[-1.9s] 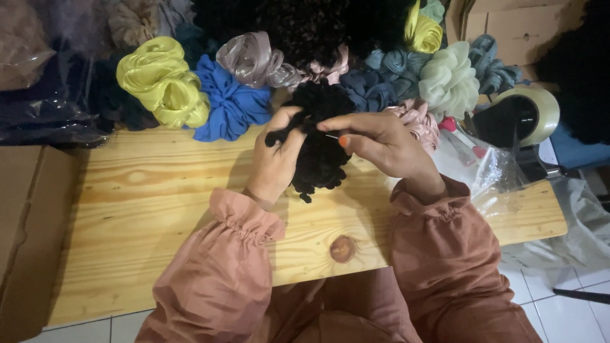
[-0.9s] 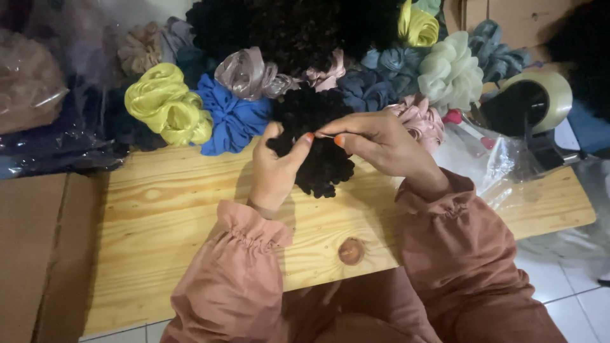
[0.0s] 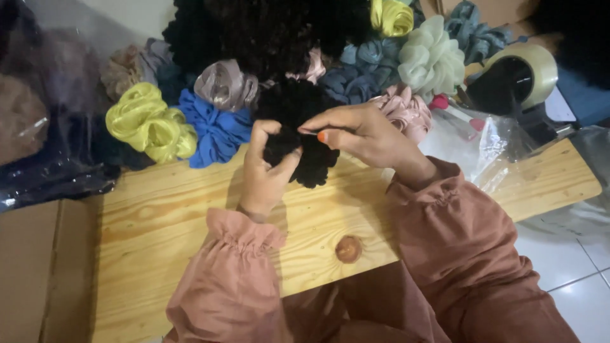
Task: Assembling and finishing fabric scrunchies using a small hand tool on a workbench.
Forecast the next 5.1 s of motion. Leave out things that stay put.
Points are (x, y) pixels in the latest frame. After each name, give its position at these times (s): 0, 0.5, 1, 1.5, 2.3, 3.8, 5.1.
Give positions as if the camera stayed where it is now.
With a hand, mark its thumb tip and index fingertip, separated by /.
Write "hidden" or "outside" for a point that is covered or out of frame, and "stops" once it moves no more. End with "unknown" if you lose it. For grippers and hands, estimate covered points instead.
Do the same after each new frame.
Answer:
small thin metal hand tool: (312, 133) (310, 135) (321, 123) (313, 133) (316, 132) (319, 127) (320, 124)
left hand: (296, 148)/(283, 131) (279, 136)/(267, 130) (272, 137)/(262, 119) (288, 133)/(270, 128) (280, 131)/(264, 120) (279, 138)/(271, 131) (282, 136)/(270, 125)
right hand: (318, 134)/(302, 125) (318, 135)/(301, 131) (328, 122)/(308, 113) (320, 131)/(301, 123) (324, 135)/(301, 122) (326, 127)/(309, 120) (332, 131)/(311, 113)

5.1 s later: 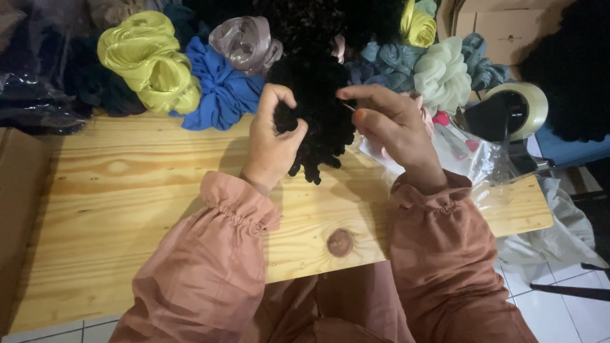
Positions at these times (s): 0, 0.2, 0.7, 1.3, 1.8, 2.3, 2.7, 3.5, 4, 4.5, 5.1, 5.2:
small thin metal hand tool: (349, 108) (334, 126) (338, 121) (345, 114) (347, 111) (349, 109) (342, 126) (351, 109) (345, 114) (351, 110) stops
left hand: (298, 114)/(291, 99) (299, 113)/(295, 96) (306, 118)/(292, 103) (299, 124)/(296, 101) (298, 130)/(299, 113) (295, 125)/(298, 111) (303, 111)/(295, 116) (306, 129)/(317, 114) (319, 129)/(297, 132) (310, 122)/(293, 126) (316, 114)/(295, 125) (312, 117)/(291, 125)
right hand: (360, 117)/(342, 94) (344, 132)/(327, 112) (349, 123)/(330, 116) (359, 120)/(340, 104) (359, 114)/(339, 98) (356, 110)/(340, 102) (351, 127)/(333, 112) (360, 111)/(344, 99) (355, 118)/(338, 108) (359, 116)/(344, 107) (358, 114)/(345, 104) (359, 110)/(344, 101)

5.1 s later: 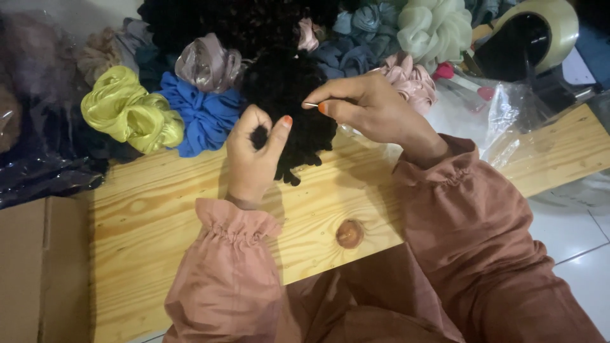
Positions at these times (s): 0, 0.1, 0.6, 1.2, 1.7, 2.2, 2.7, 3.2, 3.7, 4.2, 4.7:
small thin metal hand tool: (313, 105) (313, 104) (311, 115) (312, 109) (305, 127) (310, 111) (309, 117) (313, 106) (317, 100) (317, 96) (302, 133)
left hand: (287, 118)/(269, 135) (286, 121)/(267, 135) (275, 122)/(258, 107) (292, 129)/(277, 105) (287, 130)/(239, 69) (295, 132)/(281, 113) (293, 125)/(278, 138) (292, 126)/(278, 131) (261, 117)/(245, 110) (266, 121)/(250, 99) (278, 118)/(263, 111)
right hand: (324, 108)/(307, 103) (324, 104)/(305, 100) (318, 117)/(302, 114) (323, 111)/(299, 96) (314, 126)/(290, 118) (322, 114)/(299, 96) (320, 120)/(301, 111) (322, 107)/(303, 103) (324, 101)/(305, 96) (327, 99)/(306, 91) (309, 132)/(291, 124)

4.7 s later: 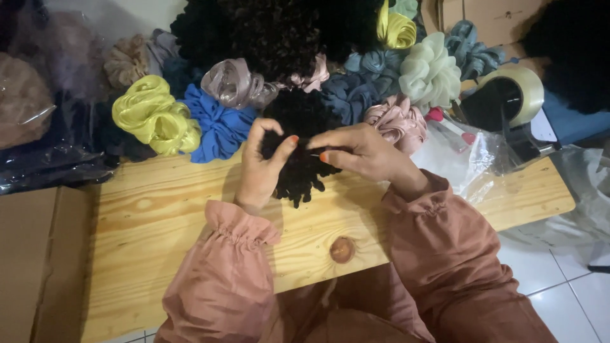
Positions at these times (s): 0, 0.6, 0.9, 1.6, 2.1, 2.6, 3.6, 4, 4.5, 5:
small thin metal hand tool: (315, 154) (324, 141) (322, 138) (328, 134) (326, 142) (323, 152) (330, 133) (335, 136) (324, 135) (330, 131)
left hand: (293, 137)/(280, 130) (303, 152)/(294, 138) (303, 153)/(295, 138) (300, 153)/(291, 146) (303, 159)/(293, 153) (300, 143)/(289, 147) (293, 146)/(289, 127) (301, 142)/(287, 142) (302, 152)/(291, 142) (274, 128)/(279, 142)
right hand: (322, 154)/(306, 145) (327, 141)/(311, 130) (327, 139)/(314, 133) (336, 135)/(318, 125) (334, 142)/(319, 137) (329, 152)/(311, 144) (337, 134)/(319, 123) (341, 138)/(322, 135) (331, 136)/(315, 132) (334, 129)/(318, 122)

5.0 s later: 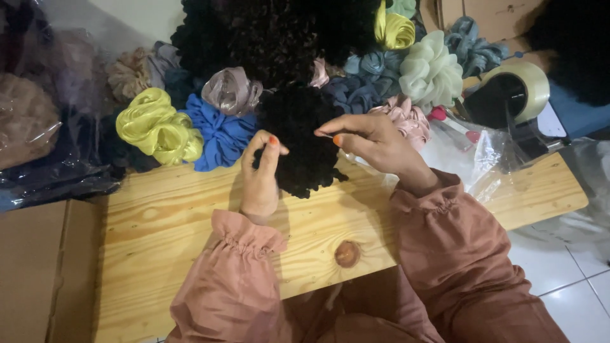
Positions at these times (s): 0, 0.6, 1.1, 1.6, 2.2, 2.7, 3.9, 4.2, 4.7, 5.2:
small thin metal hand tool: (329, 136) (326, 142) (327, 140) (328, 136) (321, 153) (328, 139) (332, 135) (328, 150) (322, 150) (322, 142)
left hand: (274, 135)/(279, 149) (299, 149)/(286, 152) (295, 148)/(284, 149) (298, 145)/(283, 140) (296, 140)/(283, 138) (302, 158)/(295, 147) (290, 154)/(272, 138) (299, 157)/(278, 138) (304, 156)/(282, 136) (294, 155)/(280, 133)
right hand: (333, 134)/(316, 127) (332, 142)/(315, 135) (331, 138)/(314, 132) (335, 139)/(318, 123) (327, 151)/(312, 141) (338, 143)/(319, 138) (340, 138)/(324, 127) (335, 147)/(315, 138) (328, 148)/(313, 141) (331, 144)/(317, 140)

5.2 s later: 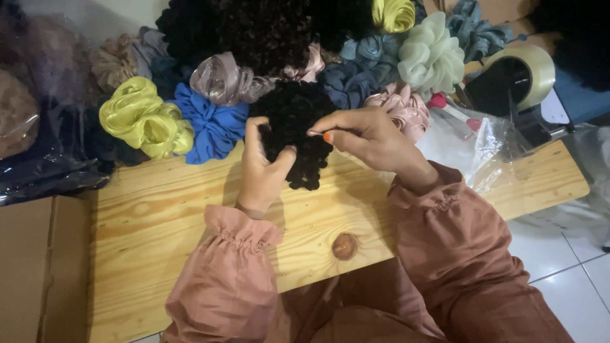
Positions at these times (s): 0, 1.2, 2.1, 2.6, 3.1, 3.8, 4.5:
small thin metal hand tool: (317, 133) (318, 152) (318, 136) (316, 146) (319, 142) (317, 143) (312, 140)
left hand: (289, 146)/(273, 124) (291, 136)/(274, 128) (290, 145)/(275, 129) (281, 141)/(276, 135) (297, 151)/(287, 137) stops
right hand: (327, 135)/(312, 131) (324, 151)/(302, 141) (333, 137)/(313, 127) (325, 147)/(305, 132) (328, 140)/(309, 131) (325, 143)/(307, 131) (319, 139)/(306, 136)

